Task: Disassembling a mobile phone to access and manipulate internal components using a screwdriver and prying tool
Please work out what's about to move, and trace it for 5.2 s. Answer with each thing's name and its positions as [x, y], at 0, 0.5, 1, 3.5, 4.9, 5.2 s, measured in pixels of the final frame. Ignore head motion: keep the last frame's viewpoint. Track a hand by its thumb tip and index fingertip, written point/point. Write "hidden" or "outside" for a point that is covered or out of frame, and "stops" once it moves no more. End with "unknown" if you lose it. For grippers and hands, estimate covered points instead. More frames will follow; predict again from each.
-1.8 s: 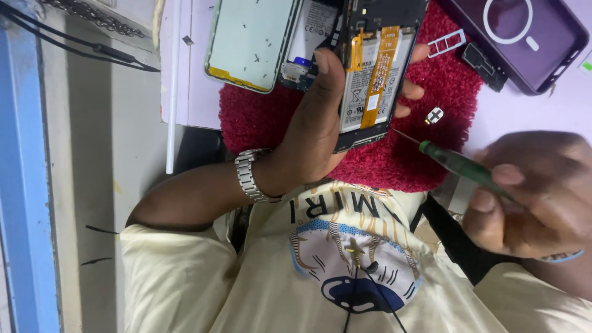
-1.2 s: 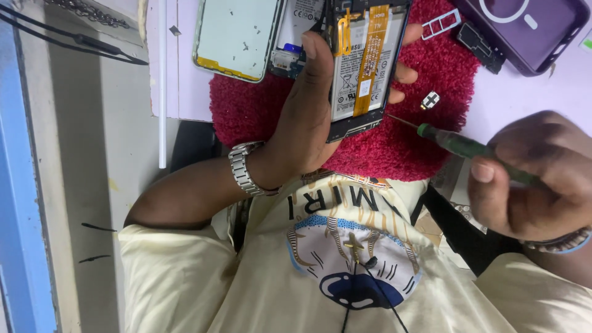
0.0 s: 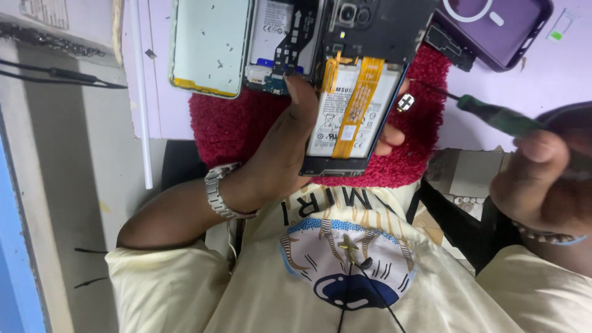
opened black phone with orange flex cable: [363, 79] [366, 88] [345, 80] [324, 52] [325, 51] [331, 56]
green-handled screwdriver: [495, 116] [473, 143] [525, 147] [424, 184] [432, 169] [431, 175]
left hand: [293, 85]/[391, 97] [317, 80]/[397, 88] [284, 74]/[379, 84] [267, 61]/[363, 52] [271, 62]/[366, 53] [275, 66]/[370, 60]
right hand: [543, 143]/[550, 145] [511, 155]/[551, 189] [566, 113]/[579, 134] [448, 193]/[463, 174] [437, 203]/[472, 174] [439, 214]/[460, 172]

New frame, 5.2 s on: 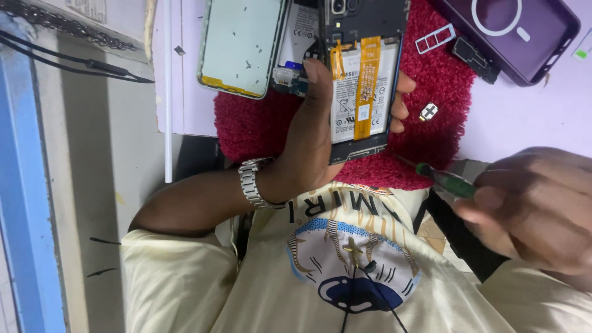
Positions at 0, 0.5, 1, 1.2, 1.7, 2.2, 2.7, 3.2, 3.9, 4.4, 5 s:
opened black phone with orange flex cable: [364, 63] [364, 60] [362, 61] [360, 63] [358, 63] [356, 65] [404, 85] [399, 82] [390, 76] [386, 71] [388, 70]
green-handled screwdriver: [453, 184] [461, 187] [452, 192] [451, 195] [451, 190] [479, 184] [499, 134] [484, 158] [432, 195] [417, 190] [423, 194]
left hand: [311, 71]/[399, 69] [310, 70]/[401, 80] [308, 68]/[398, 71] [309, 70]/[398, 70] [304, 69]/[396, 57] [304, 74]/[395, 65] [355, 81]/[429, 99] [366, 71]/[426, 83] [346, 70]/[419, 86] [341, 69]/[413, 107] [339, 66]/[416, 113]
right hand: [460, 223]/[485, 183] [481, 224]/[520, 190] [469, 221]/[491, 213] [442, 232]/[485, 221] [440, 225]/[484, 213] [483, 201]/[534, 220] [499, 155]/[557, 140] [499, 182]/[524, 180] [445, 224]/[483, 210] [433, 218]/[445, 215] [434, 230]/[463, 213]

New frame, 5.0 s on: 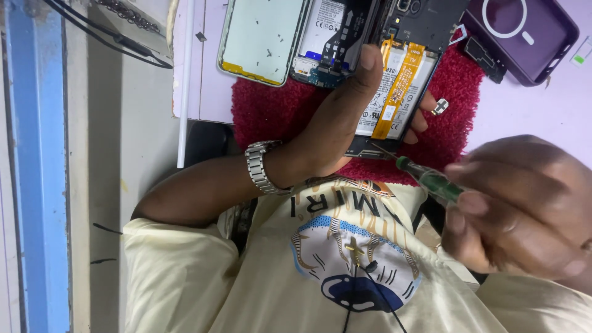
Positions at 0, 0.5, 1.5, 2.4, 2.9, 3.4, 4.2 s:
opened black phone with orange flex cable: [408, 63] [407, 63] [404, 65] [408, 68] [354, 59] [360, 54] [360, 50]
green-handled screwdriver: [437, 184] [436, 185] [451, 184] [480, 147] [488, 160] [496, 173] [442, 169]
left hand: [365, 54]/[430, 106] [363, 57]/[428, 106] [365, 62]/[428, 94] [369, 68]/[428, 99] [280, 70]/[406, 50] [302, 64]/[401, 55] [309, 62]/[396, 56]
right hand: [446, 219]/[476, 200] [446, 222]/[469, 193] [464, 209]/[498, 205] [375, 149]/[383, 141] [440, 84]/[458, 79] [544, 188]/[501, 159] [440, 197]/[457, 184]

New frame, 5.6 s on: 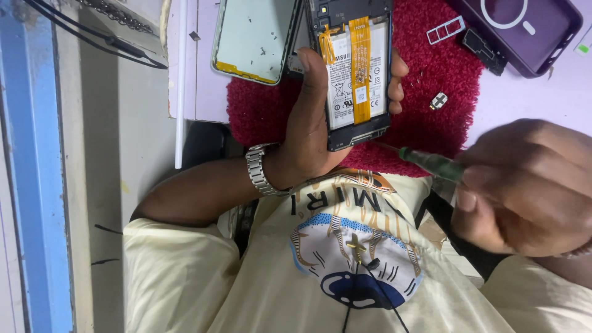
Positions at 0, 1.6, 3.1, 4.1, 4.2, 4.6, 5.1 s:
opened black phone with orange flex cable: [354, 44] [401, 67] [391, 60] [387, 61] stops
green-handled screwdriver: [439, 166] [509, 139] [410, 217] [428, 195] stops
left hand: [304, 56]/[391, 52] [360, 64]/[425, 80] [349, 59]/[424, 61] [346, 58]/[416, 79] [347, 60]/[415, 74] [346, 56]/[419, 71] [342, 57]/[414, 70]
right hand: [463, 186]/[461, 181] [523, 162]/[542, 178] [410, 241]/[448, 270] [432, 215]/[482, 229] [432, 218]/[475, 219] [450, 210]/[508, 231] [440, 223]/[469, 223]

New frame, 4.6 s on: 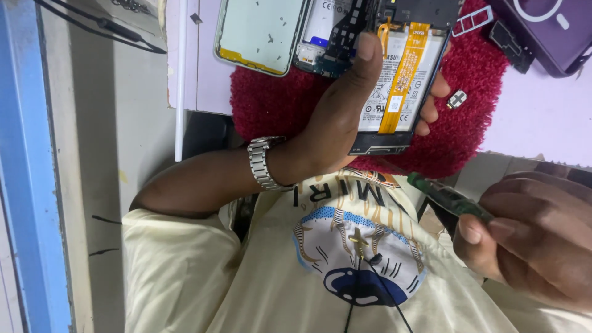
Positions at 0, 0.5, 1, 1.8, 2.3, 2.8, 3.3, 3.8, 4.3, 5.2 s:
opened black phone with orange flex cable: [410, 50] [406, 50] [405, 49] [402, 49] [403, 47] [403, 46] [403, 46] [398, 46] stops
green-handled screwdriver: [451, 200] [444, 198] [447, 186] [450, 186] [444, 193] [446, 192] [442, 196] [453, 179] [452, 184] [440, 194]
left hand: [365, 45]/[442, 64] [360, 46]/[437, 62] [359, 43]/[437, 60] [355, 39]/[434, 56] [356, 40]/[435, 52] [355, 38]/[438, 48] [354, 38]/[437, 53] [351, 36]/[435, 52] [352, 37]/[436, 54] [355, 40]/[433, 65]
right hand: [468, 217]/[530, 242] [455, 228]/[483, 228] [462, 208]/[498, 210] [459, 196]/[505, 219] [462, 215]/[503, 216] [449, 208]/[525, 233] [446, 214]/[502, 238] [480, 177]/[528, 196] [477, 187]/[525, 224] [441, 233]/[470, 214]

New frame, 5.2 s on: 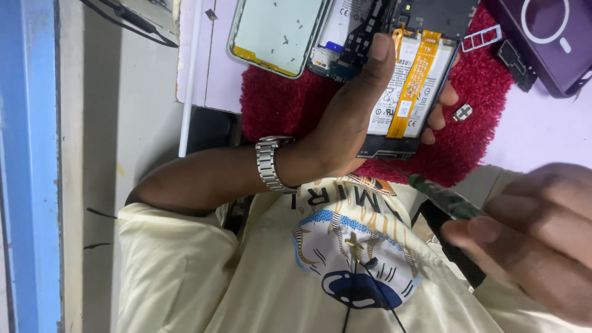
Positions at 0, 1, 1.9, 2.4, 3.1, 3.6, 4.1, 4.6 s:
opened black phone with orange flex cable: [419, 56] [417, 55] [414, 53] [413, 52] [405, 49] [407, 49] [413, 50] [415, 47]
green-handled screwdriver: [450, 202] [463, 200] hidden hidden [456, 181] [437, 174] [458, 154] [418, 191]
left hand: [379, 45]/[449, 75] [376, 44]/[447, 70] [365, 39]/[446, 71] [367, 45]/[440, 39] [343, 41]/[447, 43] [341, 39]/[445, 77] [346, 42]/[446, 71] [350, 39]/[447, 57]
right hand: [449, 240]/[482, 223] [474, 225]/[503, 218] [381, 172]/[382, 150] [478, 93]/[497, 89] [501, 217]/[483, 175] [456, 199]/[442, 160] [461, 160]/[499, 153] [433, 232]/[459, 227]

